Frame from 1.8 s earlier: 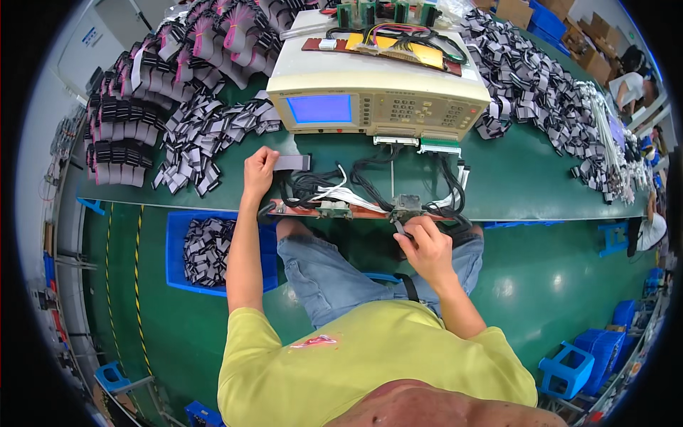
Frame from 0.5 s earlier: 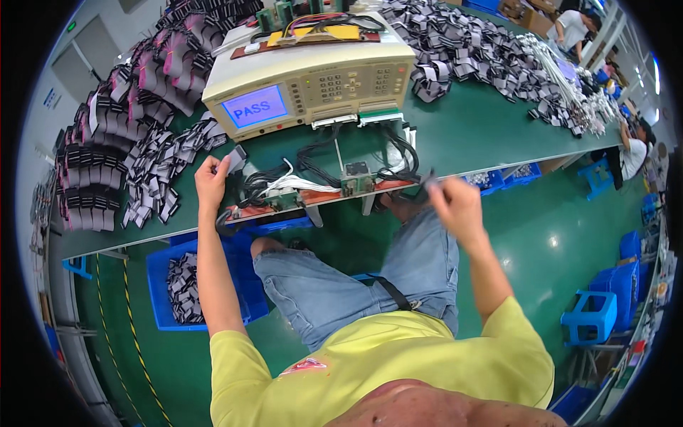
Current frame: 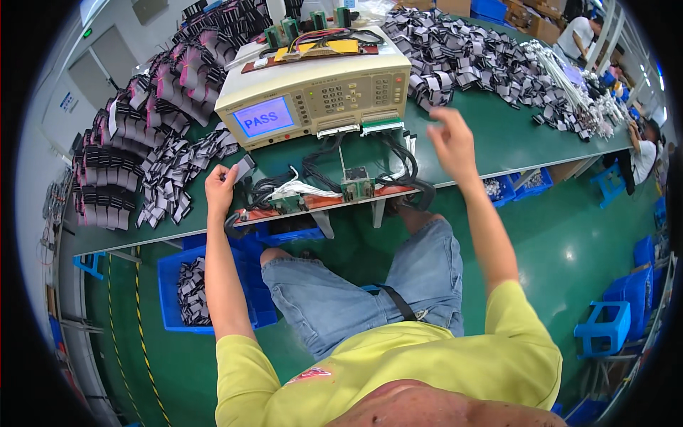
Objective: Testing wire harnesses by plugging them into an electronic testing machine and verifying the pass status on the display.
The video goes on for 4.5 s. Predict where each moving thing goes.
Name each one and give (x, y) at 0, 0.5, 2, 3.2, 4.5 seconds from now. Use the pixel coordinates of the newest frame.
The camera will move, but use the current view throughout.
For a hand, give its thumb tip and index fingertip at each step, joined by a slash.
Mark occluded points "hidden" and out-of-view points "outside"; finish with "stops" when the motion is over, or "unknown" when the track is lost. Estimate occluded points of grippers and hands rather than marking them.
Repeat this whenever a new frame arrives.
short grey ribbon cable with black connectors: (243, 168) (330, 220) (350, 203) (347, 207) (349, 194)
left hand: (235, 166)/(230, 179) (305, 213)/(299, 216) (335, 211)/(329, 199) (348, 215)/(340, 202) (341, 201)/(337, 198)
right hand: (431, 127)/(432, 114) (397, 232)/(393, 215) (371, 200)/(379, 193) (346, 217)/(355, 211) (348, 198)/(359, 195)

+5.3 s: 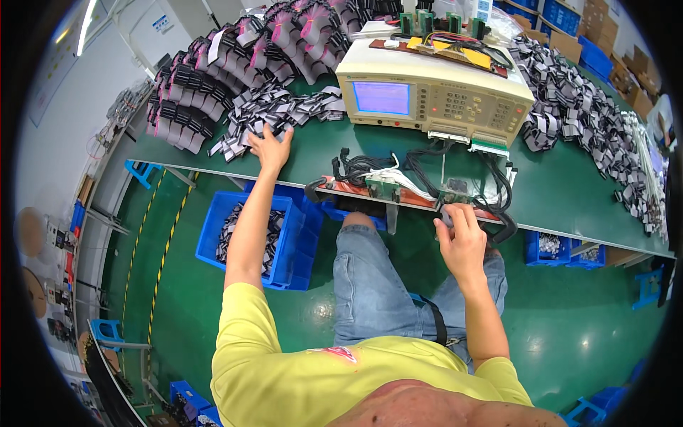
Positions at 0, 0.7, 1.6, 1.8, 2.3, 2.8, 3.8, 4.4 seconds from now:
short grey ribbon cable with black connectors: (445, 217) (446, 218) (447, 216) (443, 214) (440, 209) (551, 136) hidden hidden
short grey ribbon cable with black connectors: hidden hidden hidden hidden (325, 143) (382, 260) (439, 271) (434, 267)
handful of grey ribbon cables: (320, 105) (332, 97) (323, 144) (321, 147) hidden hidden hidden hidden
left hand: (291, 131)/(264, 123) (348, 110)/(343, 99) (333, 153)/(338, 137) (335, 153)/(339, 140) (328, 143)/(324, 137) (379, 258)/(372, 253) (420, 277)/(424, 258) (415, 270)/(415, 255)
right hand: (438, 222)/(446, 211) (439, 227)/(446, 213) (441, 223)/(450, 210) (438, 222)/(450, 221) (432, 228)/(442, 234) (543, 145)/(551, 150) (455, 269)/(460, 254) (453, 268)/(457, 260)

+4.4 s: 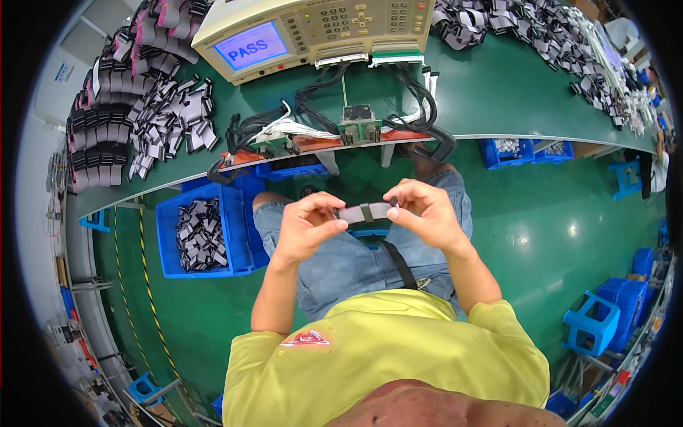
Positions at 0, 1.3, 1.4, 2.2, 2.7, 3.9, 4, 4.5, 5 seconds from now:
short grey ribbon cable with black connectors: (365, 212) (350, 147) (351, 146) (345, 159) (350, 141) (350, 141) (350, 141) (350, 143) (349, 154)
left hand: (345, 221)/(340, 205) (330, 156)/(326, 141) (330, 156)/(327, 141) (345, 167)/(340, 150) (351, 152)/(345, 144) (350, 152)/(346, 147) (350, 152)/(345, 147) (349, 155)/(345, 150) (351, 161)/(343, 151)
right hand: (387, 209)/(389, 197) (375, 142)/(386, 140) (375, 139)/(386, 140) (345, 169)/(353, 156) (352, 146)/(360, 143) (352, 146)/(361, 144) (352, 146)/(361, 144) (351, 149)/(359, 147) (352, 160)/(358, 154)

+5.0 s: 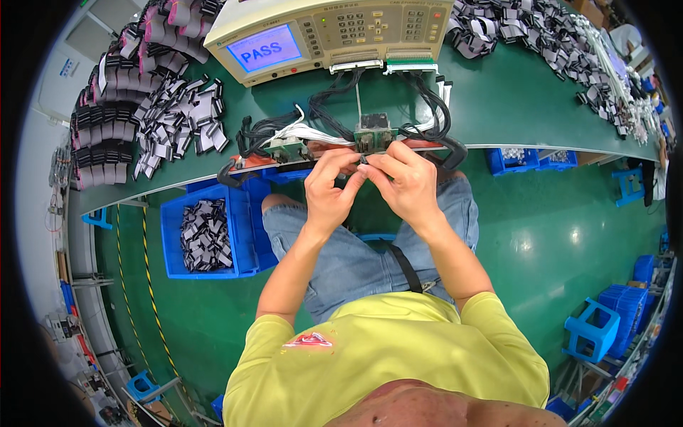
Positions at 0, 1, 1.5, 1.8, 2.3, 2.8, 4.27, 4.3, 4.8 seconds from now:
short grey ribbon cable with black connectors: (362, 161) (371, 170) (365, 168) (364, 159) (361, 156) (367, 154) (364, 151) (363, 152) (375, 256)
left hand: (363, 169)/(356, 158) (371, 179)/(362, 167) (367, 174)/(358, 161) (361, 169)/(356, 161) (360, 164)/(356, 161) (344, 172)/(338, 171) (171, 132)/(181, 132) stops
right hand: (365, 167)/(372, 161) (372, 180)/(382, 172) (370, 174)/(375, 166) (366, 167)/(370, 161) (365, 161)/(371, 157) (368, 162)/(377, 156) (364, 168)/(376, 161) (363, 168)/(376, 161) (368, 264)/(389, 263)

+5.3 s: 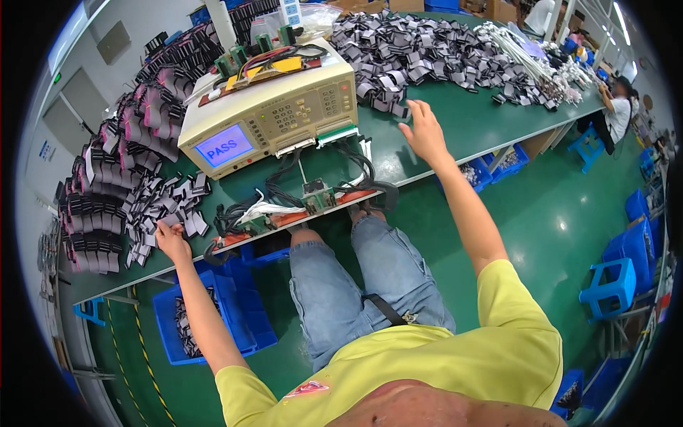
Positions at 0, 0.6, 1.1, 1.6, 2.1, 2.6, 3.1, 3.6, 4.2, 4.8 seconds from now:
short grey ribbon cable with black connectors: (170, 220) (168, 220) (170, 220) (161, 227) (291, 254) (343, 245) (322, 226) (319, 224) (318, 223) (317, 234)
left hand: (158, 223)/(163, 222) (158, 220)/(164, 221) (161, 220)/(165, 223) (152, 234)/(157, 235) (275, 260)/(272, 257) (328, 257)/(328, 247) (312, 240)/(301, 230) (310, 241)/(298, 229) (313, 240)/(299, 229) (315, 247)/(306, 235)
right hand: (399, 126)/(405, 110) (395, 138)/(405, 124) (396, 142)/(406, 126) (401, 142)/(408, 126) (388, 198)/(381, 187) (360, 243)/(354, 234) (339, 222)/(341, 204) (337, 216)/(342, 202) (338, 213)/(341, 203) (324, 236)/(323, 217)

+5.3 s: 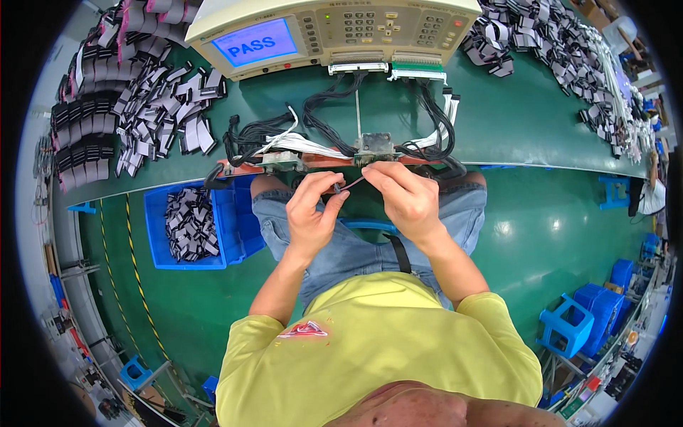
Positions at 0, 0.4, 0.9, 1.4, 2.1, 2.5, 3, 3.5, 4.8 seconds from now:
short grey ribbon cable with black connectors: (351, 184) (347, 184) (357, 174) (357, 170) (357, 170) (356, 171) (357, 170) (359, 162) (372, 174)
left hand: (345, 193)/(341, 176) (343, 190)/(340, 170) (357, 181)/(349, 171) (354, 178)/(350, 168) (353, 177)/(351, 168) (353, 179)/(351, 170) (354, 176)/(351, 169) (356, 168)/(351, 165) (191, 131)/(187, 132)
right hand: (380, 180)/(370, 171) (359, 187)/(361, 175) (358, 182)/(368, 178) (358, 177)/(365, 173) (358, 178)/(366, 174) (358, 179)/(369, 181) (358, 177)/(366, 174) (361, 167)/(372, 172) (372, 186)/(378, 170)

